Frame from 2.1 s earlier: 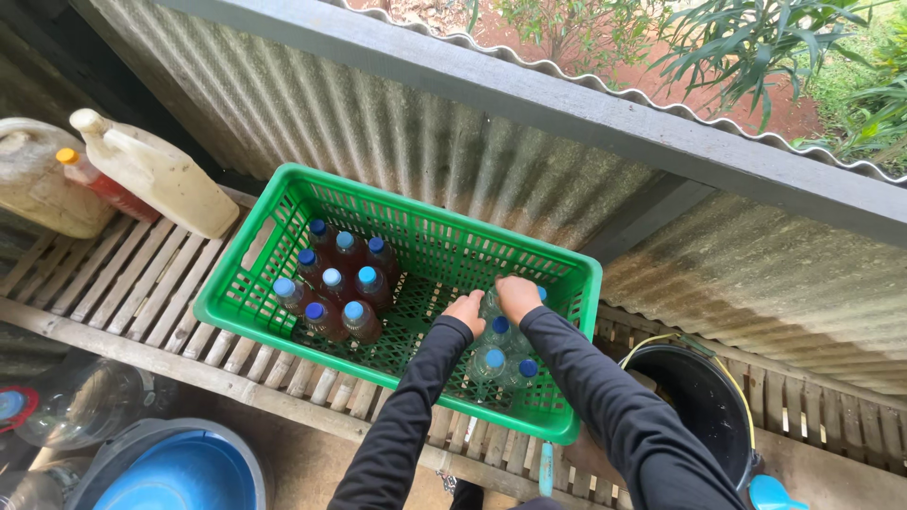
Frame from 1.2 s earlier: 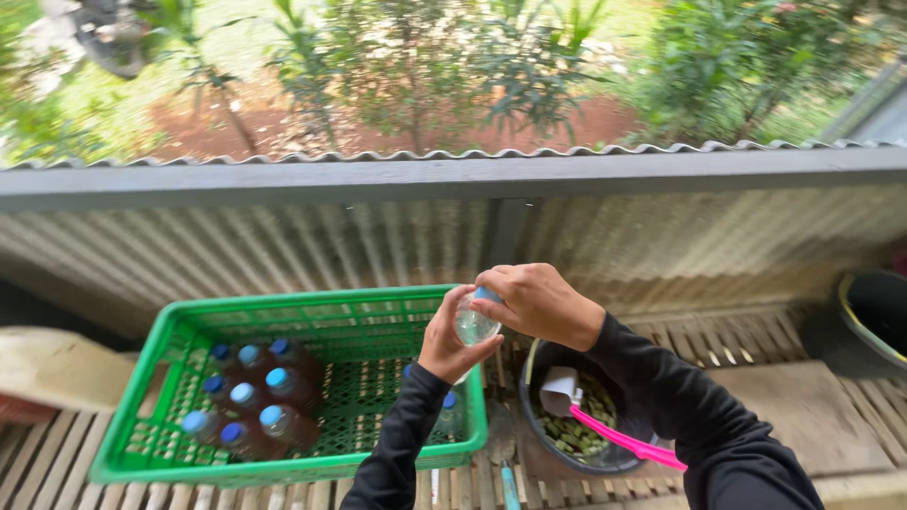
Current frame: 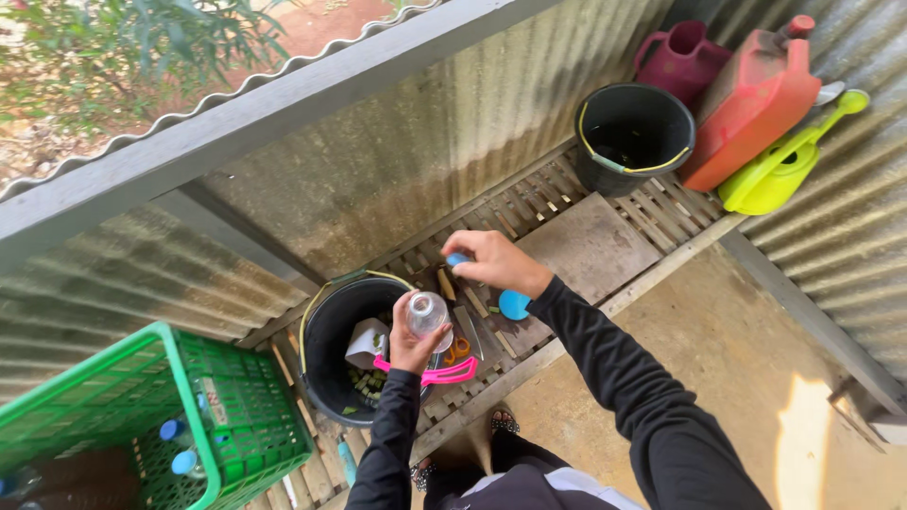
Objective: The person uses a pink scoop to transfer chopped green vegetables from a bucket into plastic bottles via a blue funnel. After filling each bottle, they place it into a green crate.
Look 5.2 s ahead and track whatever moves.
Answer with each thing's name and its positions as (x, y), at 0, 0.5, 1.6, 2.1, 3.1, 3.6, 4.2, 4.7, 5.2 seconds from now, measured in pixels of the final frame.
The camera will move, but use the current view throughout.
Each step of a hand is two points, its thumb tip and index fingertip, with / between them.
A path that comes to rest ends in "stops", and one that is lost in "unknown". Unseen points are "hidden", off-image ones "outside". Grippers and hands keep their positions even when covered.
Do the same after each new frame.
clear plastic bottle: (428, 317) (431, 329) (426, 305) (425, 306) (302, 384) (290, 403) (286, 411) (277, 411) (285, 414)
light blue bottle cap: (456, 259) hidden hidden (493, 289) stops
blue funnel: (514, 305) (514, 305) (492, 249) (420, 263) (291, 337) (289, 354) (293, 356) (286, 354) (292, 359)
white scoop with pink handle: (388, 364) (388, 364) (388, 364) (388, 364) (372, 371) (369, 381) (390, 386) (399, 379) (395, 363)
left hand: (450, 327)/(418, 292) (453, 342)/(421, 303) (448, 315)/(417, 281) (448, 317)/(418, 283) (330, 366)/(280, 353) (313, 392)/(266, 375) (309, 403)/(266, 379) (302, 404)/(260, 376) (309, 407)/(274, 381)
right hand: (462, 268)/(452, 253) (514, 274)/(516, 273) (497, 263)/(488, 241) (423, 295)/(431, 232) (383, 379)/(376, 358) (385, 383)/(389, 383) (405, 388)/(407, 385) (418, 377)/(422, 377) (414, 370)/(409, 362)

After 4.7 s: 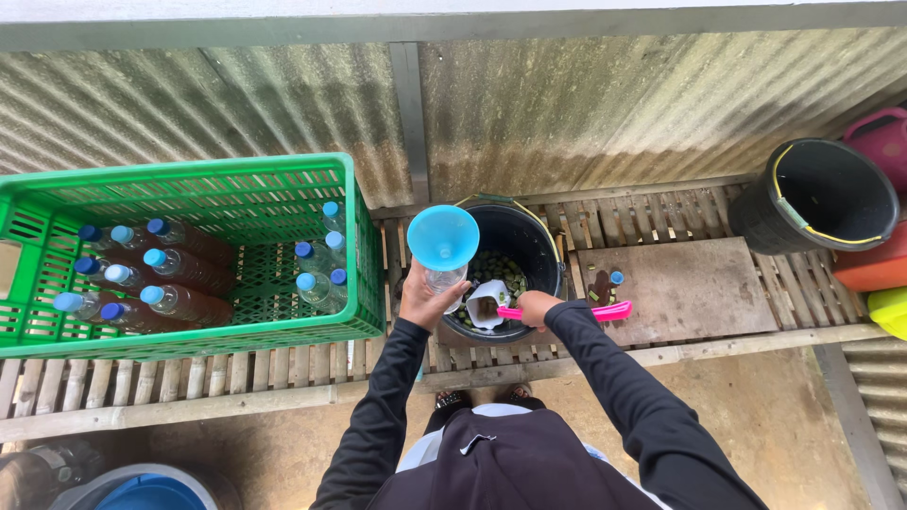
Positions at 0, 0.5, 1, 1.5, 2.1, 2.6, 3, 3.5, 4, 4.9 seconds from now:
white scoop with pink handle: (509, 312) (527, 293) (535, 253) (506, 218) (491, 226) stops
right hand: (526, 318)/(526, 320) (540, 308)/(534, 300) (553, 289)/(541, 270) (523, 260)/(512, 232) (510, 276)/(510, 246) (507, 281)/(509, 250) stops

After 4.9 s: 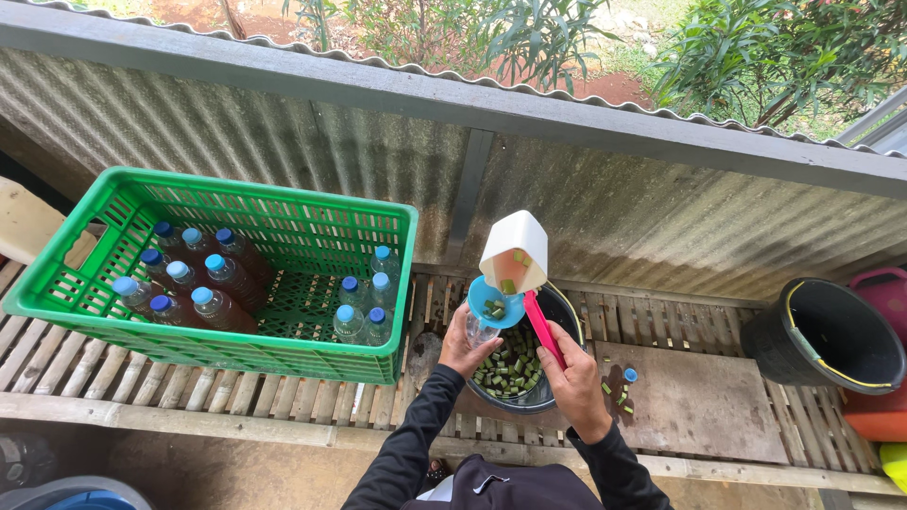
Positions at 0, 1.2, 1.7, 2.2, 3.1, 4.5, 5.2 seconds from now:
clear plastic bottle: (482, 329) (480, 330) (478, 330) (479, 331) (478, 329) (465, 347) (466, 346)
blue funnel: (496, 303) (494, 305) (492, 305) (493, 305) (492, 305) (474, 316) (476, 315)
white scoop with pink handle: (531, 300) (529, 301) (527, 301) (526, 303) (522, 311) (513, 366) (513, 373)
right hand: (540, 349)/(547, 320) (539, 348)/(545, 320) (537, 348)/(543, 319) (536, 346)/(542, 321) (538, 349)/(541, 319) (522, 374)/(523, 372) (525, 385)/(521, 376)

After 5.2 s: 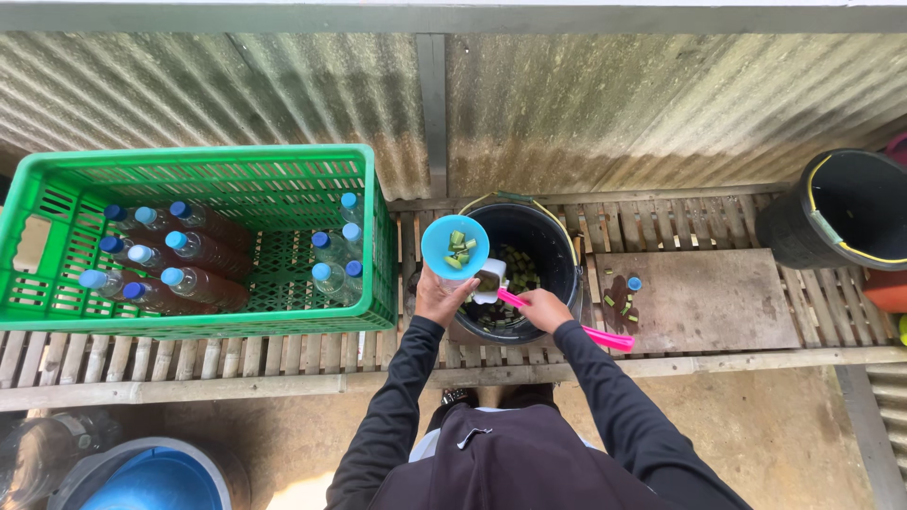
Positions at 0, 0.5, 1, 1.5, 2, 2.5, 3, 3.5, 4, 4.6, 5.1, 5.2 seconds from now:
white scoop with pink handle: (509, 296) (552, 253) (515, 230) (496, 240) stops
right hand: (521, 307)/(517, 298) (569, 285)/(560, 267) (536, 275)/(531, 249) (520, 284)/(519, 253) (516, 285)/(515, 253) (515, 283)/(517, 252) stops

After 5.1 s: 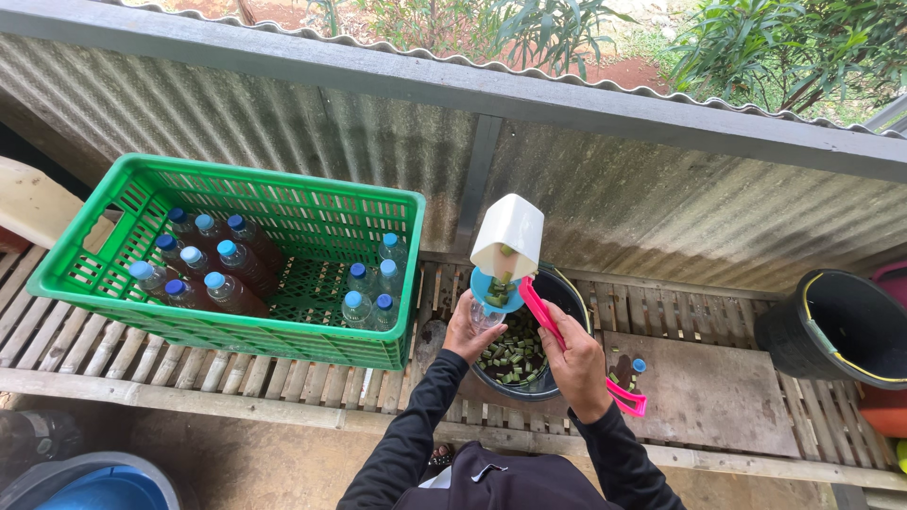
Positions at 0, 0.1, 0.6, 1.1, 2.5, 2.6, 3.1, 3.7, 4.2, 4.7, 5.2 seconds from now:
blue funnel: (497, 292) (497, 291) (498, 291) (497, 291) (498, 288) (497, 288) (494, 290) (496, 291) (500, 292) (546, 289) (546, 293)
white scoop with pink handle: (529, 288) (529, 287) (527, 288) (525, 289) (573, 284) (576, 287) (529, 351) stops
right hand: (542, 328)/(547, 300) (542, 328)/(547, 300) (540, 328)/(545, 299) (539, 329)/(544, 300) (570, 325)/(583, 299) (576, 330)/(587, 306) (538, 358)/(538, 358) (520, 329)/(524, 305) (511, 324)/(513, 312) (566, 306)/(559, 310) (569, 305)/(561, 313)

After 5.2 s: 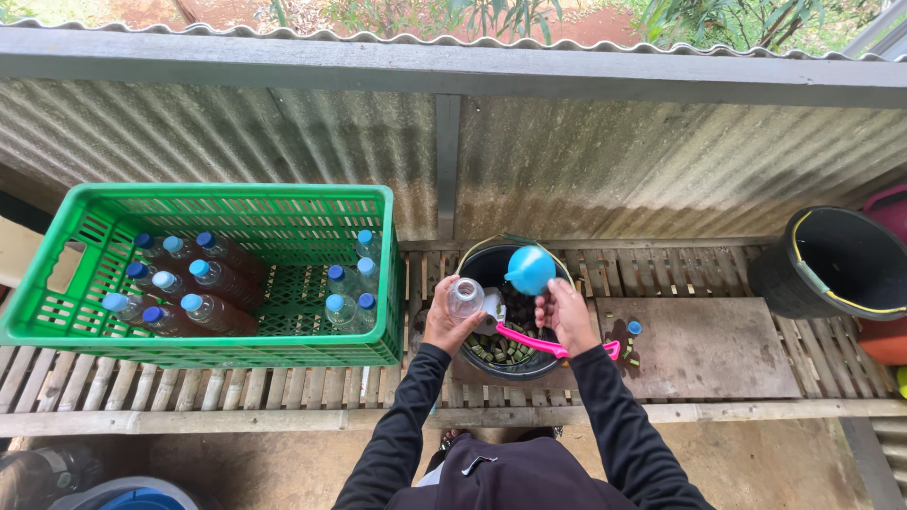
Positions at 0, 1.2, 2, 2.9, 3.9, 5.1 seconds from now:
blue funnel: (529, 269) (466, 279) (468, 277) (471, 271) stops
white scoop with pink handle: (510, 333) (522, 326) (527, 341) (552, 269) (515, 264) (505, 269)
right hand: (553, 279)/(546, 288) (541, 335)/(534, 324) (545, 346)/(546, 347) (579, 310)/(571, 303) (537, 315)/(534, 302) (530, 319)/(533, 302)

